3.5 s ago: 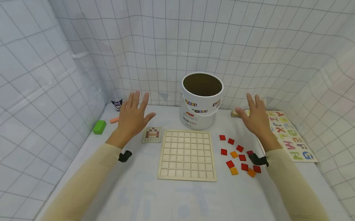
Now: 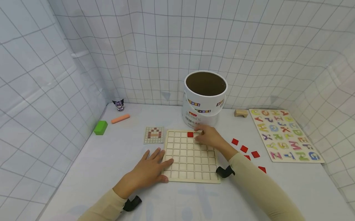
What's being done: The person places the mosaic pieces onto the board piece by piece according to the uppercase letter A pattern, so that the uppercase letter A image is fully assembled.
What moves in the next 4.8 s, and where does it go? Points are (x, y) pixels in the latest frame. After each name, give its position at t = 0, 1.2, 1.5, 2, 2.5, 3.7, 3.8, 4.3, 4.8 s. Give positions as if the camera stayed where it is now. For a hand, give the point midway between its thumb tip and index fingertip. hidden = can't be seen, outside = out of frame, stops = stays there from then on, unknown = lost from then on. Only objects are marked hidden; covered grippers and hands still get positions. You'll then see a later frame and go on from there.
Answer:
red square mosaic tile: (235, 142) (235, 142) (235, 142) (235, 141) (230, 131) (197, 140) stops
right hand: (189, 135) (231, 136) (229, 138) (228, 141) (223, 130) (193, 140) (196, 139) (230, 140) (224, 147)

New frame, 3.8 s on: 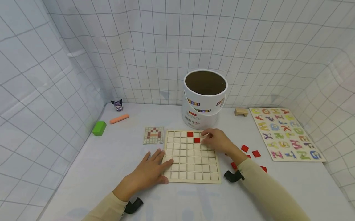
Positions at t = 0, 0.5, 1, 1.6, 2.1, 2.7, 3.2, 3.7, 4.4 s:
red square mosaic tile: (228, 152) (228, 152) (228, 152) (228, 152) (228, 151) (228, 142) (209, 144) (204, 146) (204, 147)
right hand: (196, 139) (231, 140) (224, 147) (222, 150) (221, 151) (220, 141) (203, 143) (198, 147) (230, 138)

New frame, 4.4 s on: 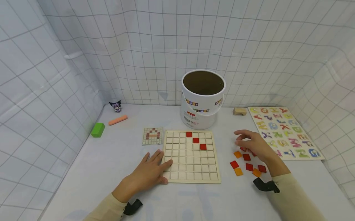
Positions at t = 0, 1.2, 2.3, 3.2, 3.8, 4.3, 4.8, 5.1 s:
red square mosaic tile: hidden (256, 152) (241, 139) (204, 153) stops
right hand: (228, 137) (247, 153) (234, 138) (199, 153) (225, 144) (237, 145) (235, 148) (235, 142)

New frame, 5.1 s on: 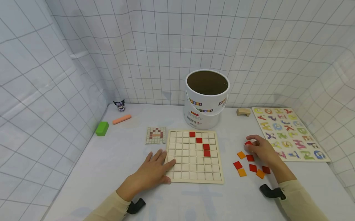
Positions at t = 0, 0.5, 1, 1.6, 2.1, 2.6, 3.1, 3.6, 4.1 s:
red square mosaic tile: (248, 144) (223, 146) (209, 158) stops
red square mosaic tile: (266, 170) (266, 170) (266, 170) (266, 170) (266, 170) (266, 170) (267, 169) (253, 152) (208, 135)
right hand: (239, 142) (216, 146) (202, 159) (209, 157) (251, 156) (258, 168) (258, 169) (245, 152) (202, 135)

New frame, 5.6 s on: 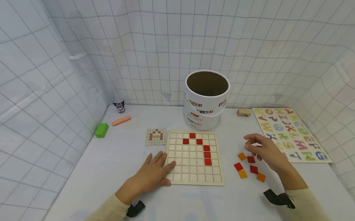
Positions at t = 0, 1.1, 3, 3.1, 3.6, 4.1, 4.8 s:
red square mosaic tile: (251, 160) (251, 159) (179, 147) stops
right hand: (237, 141) (244, 160) (174, 147) (173, 148) (209, 148) (242, 160) (245, 169)

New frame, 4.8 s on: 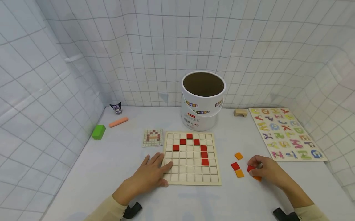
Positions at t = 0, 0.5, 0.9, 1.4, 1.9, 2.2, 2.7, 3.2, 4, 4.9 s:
red square mosaic tile: (251, 168) (258, 165) (256, 160) (246, 147) (215, 143) (195, 144) (176, 155) stops
right hand: (242, 169) (244, 158) (245, 154) (239, 147) (209, 142) (190, 145) (171, 156) (172, 153) (175, 156) (233, 160)

